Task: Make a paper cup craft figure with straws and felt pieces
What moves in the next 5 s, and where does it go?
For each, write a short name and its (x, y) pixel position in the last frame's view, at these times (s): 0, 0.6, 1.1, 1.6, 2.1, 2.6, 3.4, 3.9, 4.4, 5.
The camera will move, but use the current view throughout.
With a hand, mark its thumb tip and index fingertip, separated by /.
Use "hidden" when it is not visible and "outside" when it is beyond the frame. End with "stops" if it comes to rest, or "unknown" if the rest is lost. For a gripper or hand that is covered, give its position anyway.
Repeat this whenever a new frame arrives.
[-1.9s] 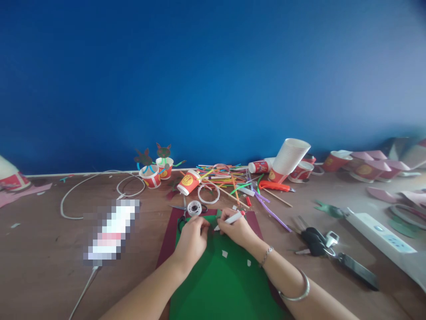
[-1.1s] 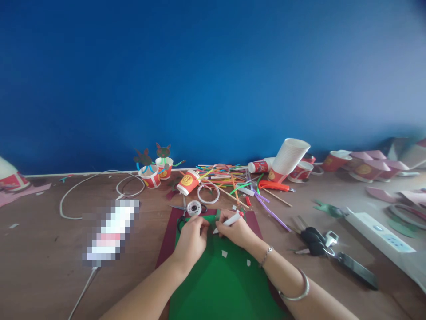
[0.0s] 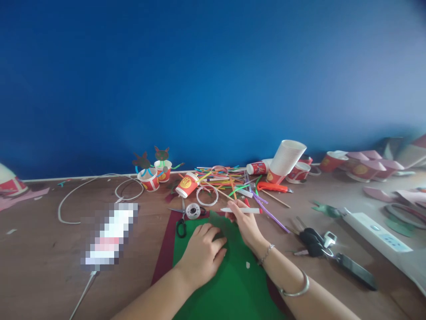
white marker with red end: (240, 211) (237, 213) (238, 219) (237, 220) (235, 221) (236, 221) (237, 220) stops
dark green cat-shaped cutout: (224, 228) (214, 224) stops
left hand: (225, 249)/(229, 241) (229, 257)/(224, 236) (222, 261)/(219, 236) stops
right hand: (228, 202)/(231, 212) (224, 208)/(228, 217) (224, 217)/(232, 223) (223, 218)/(231, 224) (222, 218)/(230, 224) (222, 220)/(229, 224) (223, 217)/(231, 223) stops

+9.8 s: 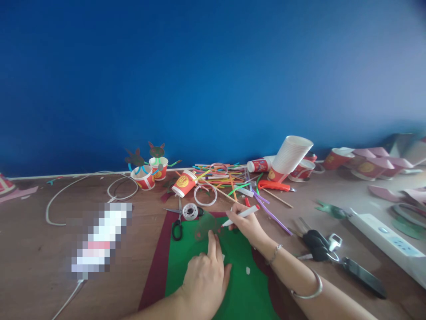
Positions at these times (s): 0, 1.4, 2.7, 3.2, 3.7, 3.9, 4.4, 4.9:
white marker with red end: (240, 216) (241, 214) (232, 223) stops
dark green cat-shaped cutout: (210, 225) (219, 232) stops
left hand: (223, 264)/(217, 238) (219, 267)/(224, 247) (230, 266)/(225, 247) stops
right hand: (225, 212)/(234, 220) (228, 206)/(235, 215) (218, 220)/(226, 226) (218, 220)/(226, 226) (219, 218)/(226, 224) (220, 218)/(228, 223) (223, 218)/(229, 224) (223, 220)/(229, 225)

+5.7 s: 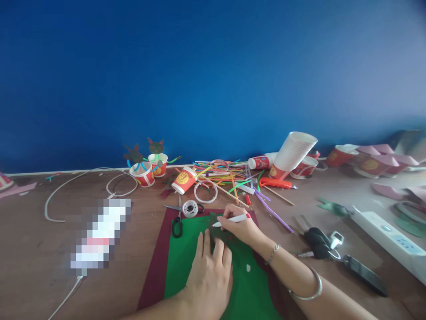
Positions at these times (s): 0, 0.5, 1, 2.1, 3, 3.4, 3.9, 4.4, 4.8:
white marker with red end: (232, 220) (240, 215) (239, 215) (242, 214) (239, 214) (239, 218) (236, 218) stops
dark green cat-shaped cutout: (220, 231) (221, 229) (221, 229) (221, 229) (221, 228) (216, 224) stops
right hand: (218, 218)/(225, 223) (228, 210)/(236, 217) (228, 213)/(234, 219) (232, 212)/(239, 217) (226, 208)/(233, 217) (223, 213)/(232, 220) (220, 215)/(229, 221) stops

